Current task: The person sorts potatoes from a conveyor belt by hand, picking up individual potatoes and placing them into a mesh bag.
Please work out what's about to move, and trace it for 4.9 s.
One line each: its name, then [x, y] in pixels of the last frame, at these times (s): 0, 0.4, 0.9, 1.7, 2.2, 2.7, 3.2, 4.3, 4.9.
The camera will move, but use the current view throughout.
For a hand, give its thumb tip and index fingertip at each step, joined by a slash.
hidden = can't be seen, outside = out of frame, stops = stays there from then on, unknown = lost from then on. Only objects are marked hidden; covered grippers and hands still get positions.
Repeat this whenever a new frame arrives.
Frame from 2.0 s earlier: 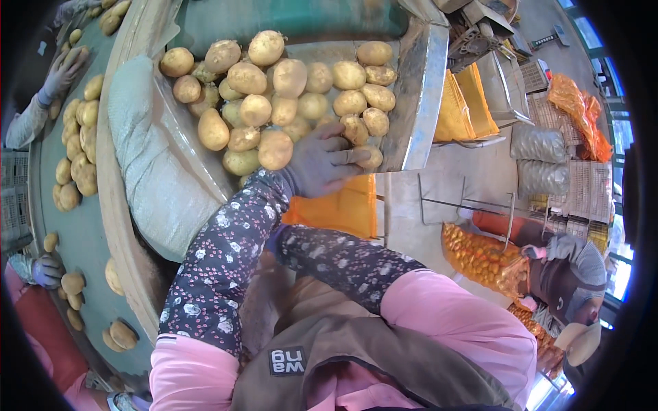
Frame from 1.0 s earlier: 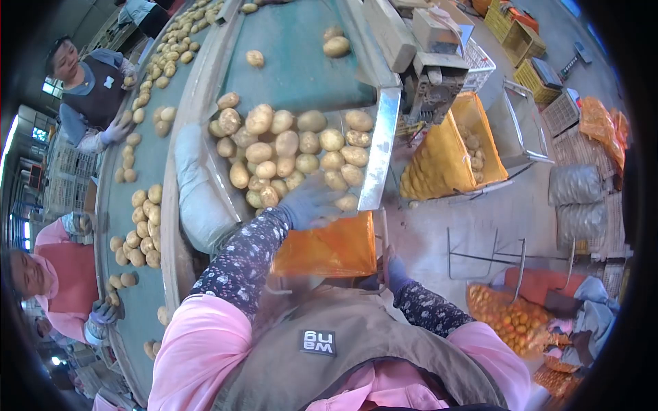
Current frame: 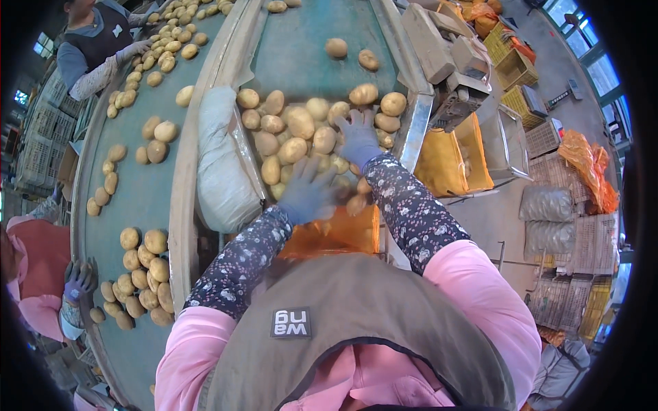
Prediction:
handful of three yellow potatoes: hidden hidden [348, 142] [345, 141] [354, 137] [345, 136] [345, 168] [379, 175] [395, 124]
left hand: [329, 211]/[340, 188] [334, 198]/[342, 174] [331, 201]/[342, 178] [327, 204]/[337, 182] [328, 176]/[328, 145] [330, 145]/[327, 116] [339, 178]/[318, 161] [341, 234]/[349, 224] [334, 212]/[349, 201]
right hand: [338, 146]/[337, 125] [341, 151]/[333, 128] [356, 119]/[340, 124] [348, 117]/[329, 125] [346, 141]/[347, 125] [335, 150]/[338, 127] [338, 184]/[343, 153] [377, 180]/[378, 155] [418, 114]/[397, 102]

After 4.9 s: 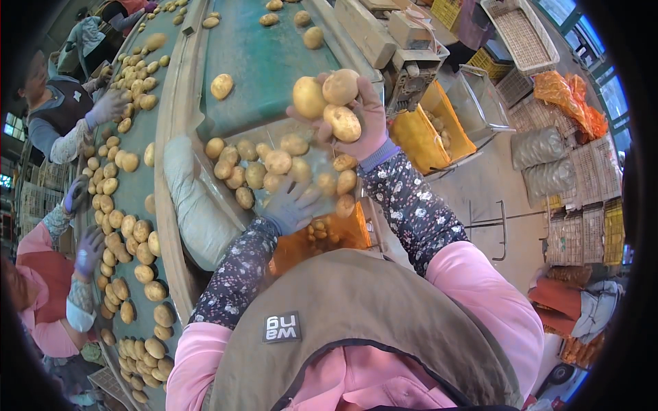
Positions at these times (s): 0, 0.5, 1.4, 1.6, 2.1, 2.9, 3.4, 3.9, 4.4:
handful of three yellow potatoes: [330, 103] [335, 119] [298, 124] [303, 118] [312, 119] [343, 125] [421, 164] [509, 100] hidden
left hand: [309, 219]/[323, 202] [312, 215]/[317, 191] [314, 215]/[320, 195] [312, 211]/[320, 189] [309, 207]/[316, 181] [307, 234]/[316, 212] [297, 216]/[303, 193] [311, 226]/[318, 203] [295, 224]/[294, 202]
right hand: [353, 82]/[325, 77] [340, 121]/[326, 107] [303, 120]/[283, 111] [301, 120]/[292, 99] [338, 93]/[301, 98] [354, 138]/[353, 110] [418, 160]/[417, 152] [506, 94]/[512, 94] [296, 194]/[292, 169]

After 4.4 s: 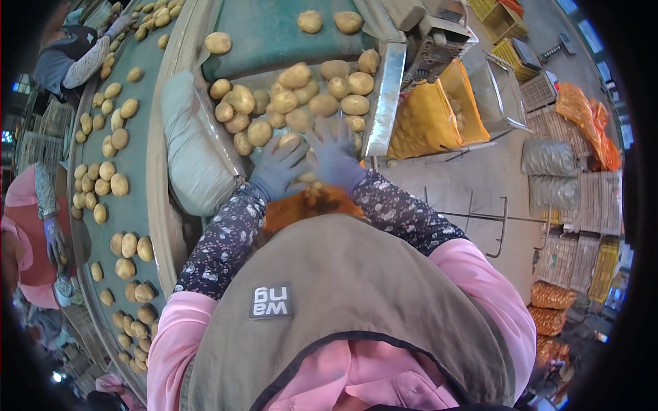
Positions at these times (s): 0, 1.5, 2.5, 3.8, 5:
pair of yellow potatoes: hidden [294, 115] [290, 114] [340, 92] [313, 117]
left hand: [305, 185]/[308, 162] [300, 184]/[316, 161] [301, 182]/[316, 161] [306, 180]/[312, 158] [302, 171]/[306, 144]
right hand: [312, 154]/[312, 128] [293, 97]/[279, 102] [285, 141]/[275, 94] [328, 100]/[340, 81] [300, 126]/[296, 99]

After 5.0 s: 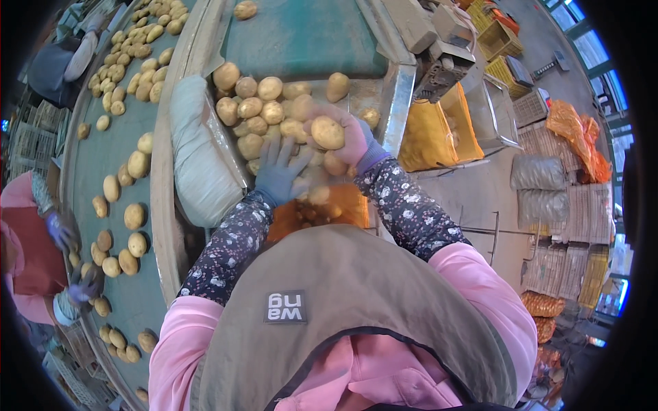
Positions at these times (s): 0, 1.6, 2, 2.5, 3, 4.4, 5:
pair of yellow potatoes: [327, 132] [288, 98] [291, 103] [321, 98] [320, 108] [399, 112] [384, 77]
left hand: [309, 183]/[315, 156] [308, 189]/[308, 171] [314, 178]/[315, 152] [303, 197]/[318, 170] [305, 169]/[301, 141] [316, 213]/[318, 189] [318, 215]/[321, 191]
right hand: [314, 139]/[311, 113] [290, 100]/[284, 93] [295, 112]/[284, 95] [345, 74]/[315, 75] [324, 95]/[304, 91] [405, 106]/[403, 89] [391, 59]/[374, 54]

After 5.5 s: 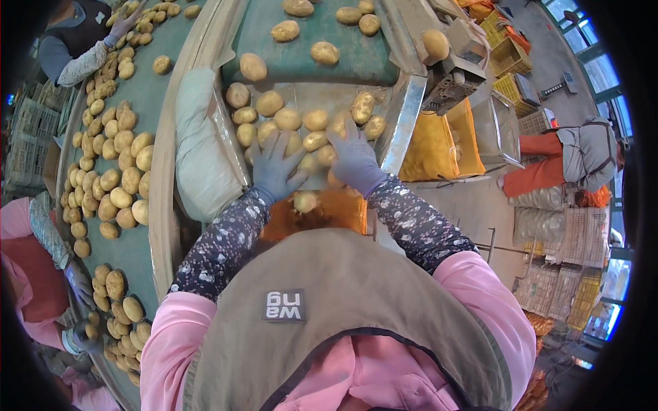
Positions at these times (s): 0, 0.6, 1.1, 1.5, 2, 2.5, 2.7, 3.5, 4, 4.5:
oval golden potato: hidden hidden [319, 130] [329, 120] hidden hidden hidden hidden hidden hidden
large round golden potato: [298, 6] [298, 6] [298, 6] [298, 6] [298, 83] [279, 98] [315, 73] [567, 119] hidden hidden
left hand: [304, 171]/[300, 146] [316, 205]/[328, 184] [318, 195]/[320, 161] [310, 213]/[325, 196] [313, 202]/[325, 183] [315, 203]/[325, 182] [314, 196]/[322, 174] [318, 185]/[332, 173] [323, 178]/[329, 163] [325, 177]/[334, 162]
right hand: [335, 160]/[328, 137] [306, 134]/[301, 113] [329, 117]/[301, 124] [317, 111]/[321, 99] [307, 84]/[306, 73] [301, 103]/[294, 93] [326, 78]/[294, 88] [547, 111]/[572, 110] [337, 141]/[333, 110] [317, 105]/[313, 91]

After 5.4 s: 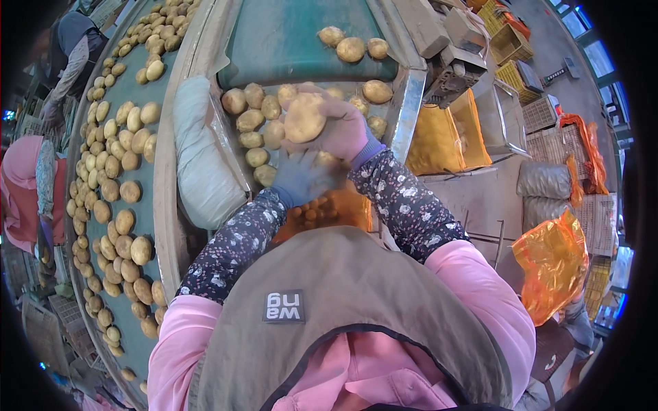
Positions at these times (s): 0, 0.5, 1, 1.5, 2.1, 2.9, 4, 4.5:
large oblong potato: [304, 118] [316, 125] [451, 130] hidden hidden hidden hidden hidden
smooth oval yellow potato: hidden hidden hidden hidden hidden [301, 113] [441, 148] [542, 159]
left hand: [323, 185]/[326, 166] [321, 198]/[338, 185] [309, 191]/[323, 172] [311, 181]/[325, 164] [309, 185]/[318, 164] [305, 164]/[307, 145] [314, 216]/[322, 193] [315, 224]/[323, 201]
right hand: [323, 106]/[299, 90] [320, 105]/[309, 97] [451, 125]/[454, 115] [403, 77]/[387, 64] [316, 109]/[320, 89] [297, 120]/[289, 106] [439, 139]/[443, 127] [503, 117]/[518, 106]

